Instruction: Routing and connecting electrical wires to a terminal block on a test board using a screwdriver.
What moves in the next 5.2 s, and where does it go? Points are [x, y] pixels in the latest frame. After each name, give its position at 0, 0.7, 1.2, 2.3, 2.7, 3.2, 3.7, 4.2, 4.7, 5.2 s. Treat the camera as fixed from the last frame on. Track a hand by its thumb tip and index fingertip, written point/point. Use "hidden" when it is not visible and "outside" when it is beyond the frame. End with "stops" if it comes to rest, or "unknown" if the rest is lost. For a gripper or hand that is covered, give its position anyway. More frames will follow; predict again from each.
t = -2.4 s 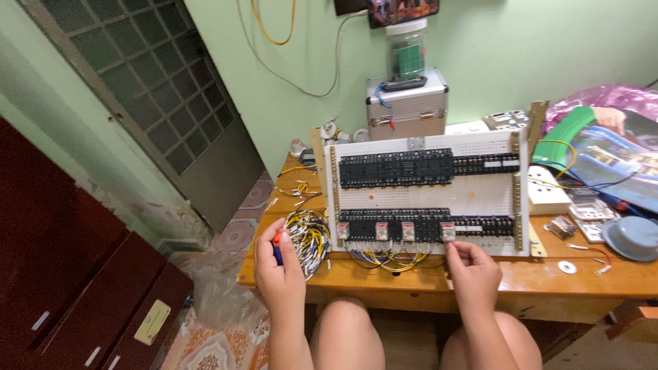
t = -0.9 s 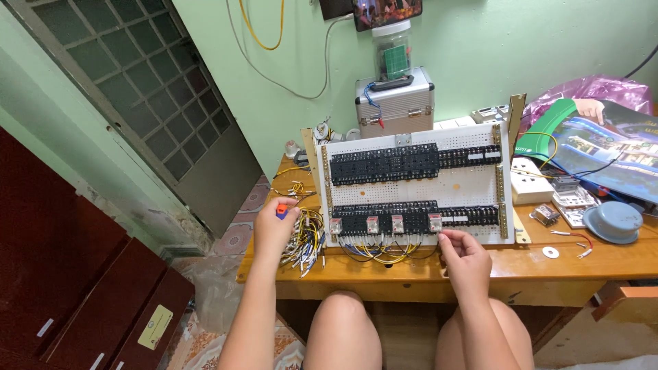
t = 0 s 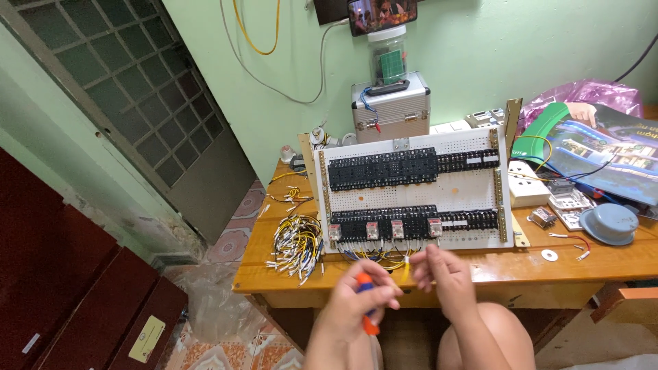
short yellow wire with white ferrules: [405, 273] [393, 291] [385, 279] [381, 280] [382, 281] [387, 286] [395, 294] [397, 290] [395, 287] [396, 285]
left hand: [392, 292]/[385, 278] [388, 291]/[382, 276] [379, 279]/[376, 272] [366, 275]/[366, 271] [368, 275]/[366, 274] [377, 279]/[375, 277] [390, 286]/[388, 283] [384, 281]/[385, 284] stops
right hand: [430, 250]/[411, 264] [403, 300]/[401, 294] [390, 287]/[385, 287] [390, 272]/[386, 248] [390, 269]/[390, 264] [392, 274]/[392, 273] [393, 278]/[394, 284] [398, 272]/[398, 273] [396, 271]/[397, 269] [400, 265]/[402, 267]

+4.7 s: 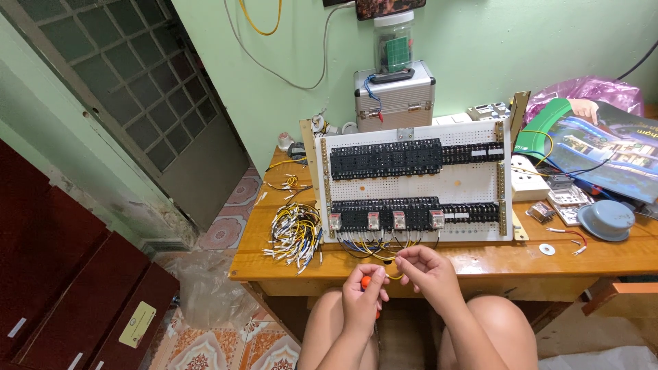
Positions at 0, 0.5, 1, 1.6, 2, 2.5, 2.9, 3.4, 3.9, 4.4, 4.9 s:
orange and blue screwdriver: [368, 288] [368, 288] [369, 287] [373, 289] [370, 291] [373, 293] [382, 290] [377, 256] [373, 255] [370, 251] [342, 237]
short yellow wire with white ferrules: [395, 276] [396, 274] [397, 275] [400, 285] [398, 282] [402, 279] [426, 262] [411, 256] [413, 255] [404, 257] [405, 259]
left hand: [381, 270]/[382, 273] [381, 270]/[382, 272] [382, 271]/[383, 272] [388, 276]/[386, 283] [383, 272]/[383, 278] [383, 274]/[381, 268] [395, 295]/[389, 287] [385, 264]/[376, 264] [379, 261]/[371, 260] [374, 260]/[366, 258] [339, 242]/[330, 222]
right hand: [397, 261]/[397, 259] [401, 255]/[402, 257] [402, 256]/[401, 262] [396, 264]/[404, 272] [388, 281]/[388, 275] [393, 278]/[395, 279] [414, 256]/[413, 259] [400, 252]/[401, 252] [401, 252]/[401, 252] [392, 253]/[392, 251] [391, 254]/[391, 259]

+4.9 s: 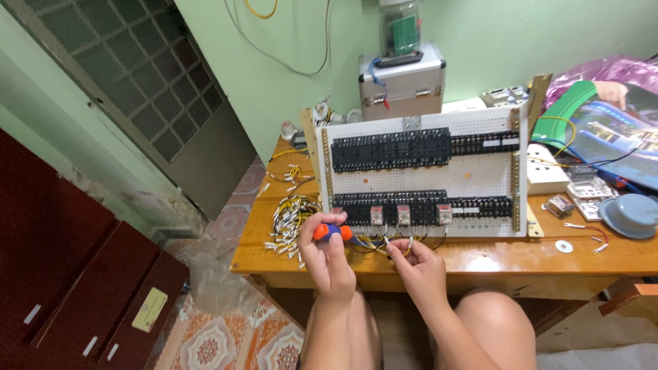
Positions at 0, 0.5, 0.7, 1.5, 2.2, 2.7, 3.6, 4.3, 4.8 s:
orange and blue screwdriver: [335, 232] [313, 242] [321, 247] [316, 255] [319, 253] [317, 254] [332, 247] [328, 247] [291, 257]
short yellow wire with white ferrules: [405, 253] [366, 250] [364, 247] [362, 249] [364, 246] stops
left hand: [332, 238]/[322, 217] [315, 247]/[304, 245] [328, 253]/[320, 253] [319, 265]/[310, 267] [322, 268]/[315, 266] [323, 263]/[315, 264] [339, 250]/[330, 237] [337, 248]/[324, 228] [288, 250]/[286, 235]
right hand: [391, 248]/[390, 252] [356, 245]/[356, 243] [351, 242]/[352, 241] stops

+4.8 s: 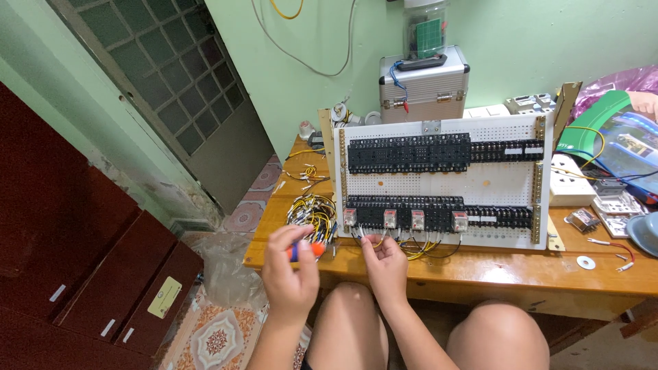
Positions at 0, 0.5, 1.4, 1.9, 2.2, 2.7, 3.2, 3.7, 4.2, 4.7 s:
orange and blue screwdriver: [305, 251] [340, 248] [341, 241] [341, 240] [340, 240] [342, 239] [342, 240] [329, 242] [286, 285] [306, 267]
short yellow wire with white ferrules: [378, 245] [371, 248] [366, 246] [366, 246] [366, 246] [368, 246] [368, 246] [367, 244] stops
left hand: [304, 244]/[303, 229] [356, 238]/[354, 237] [351, 232]/[353, 238] [352, 231]/[353, 238] [352, 232]/[353, 236] [353, 231]/[354, 236] [352, 232]/[354, 237] [344, 239]/[333, 223] [292, 275]/[283, 252] [314, 271]/[299, 271]

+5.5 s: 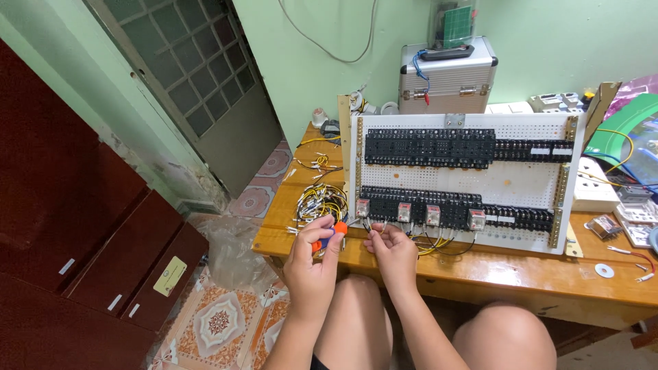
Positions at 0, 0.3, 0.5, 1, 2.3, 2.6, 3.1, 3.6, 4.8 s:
orange and blue screwdriver: [331, 235] [336, 233] [344, 235] [343, 232] [345, 233] [348, 231] [350, 231] [321, 223] [358, 223]
left hand: [339, 237]/[330, 233] [346, 236]/[337, 235] [350, 240]/[348, 216] [357, 239]/[328, 201] [353, 233]/[338, 205] [355, 239]/[349, 208] [356, 239]/[350, 219] [326, 217]/[329, 198] [367, 217]/[368, 202]
right hand: [373, 232]/[371, 227] [373, 232]/[371, 228] [373, 233]/[371, 229] [372, 232]/[370, 228] [371, 232]/[370, 229] [371, 232]/[368, 230] [377, 229]/[373, 228] [386, 234]/[382, 234] [393, 236]/[391, 240]

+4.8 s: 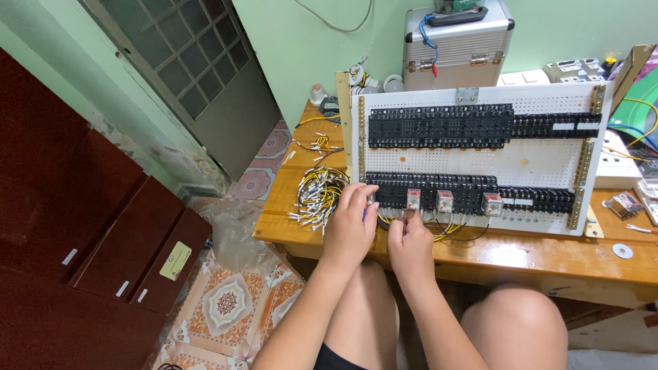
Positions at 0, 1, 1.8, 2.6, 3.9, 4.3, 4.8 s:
orange and blue screwdriver: [365, 211] [364, 213] [344, 227] [347, 245] [389, 232] [386, 230] [393, 230]
left hand: [375, 204]/[375, 188] [375, 204]/[376, 187] [345, 232]/[340, 187] [357, 244]/[345, 222] [400, 248]/[396, 242] [396, 247]/[391, 238] [395, 251]/[396, 241]

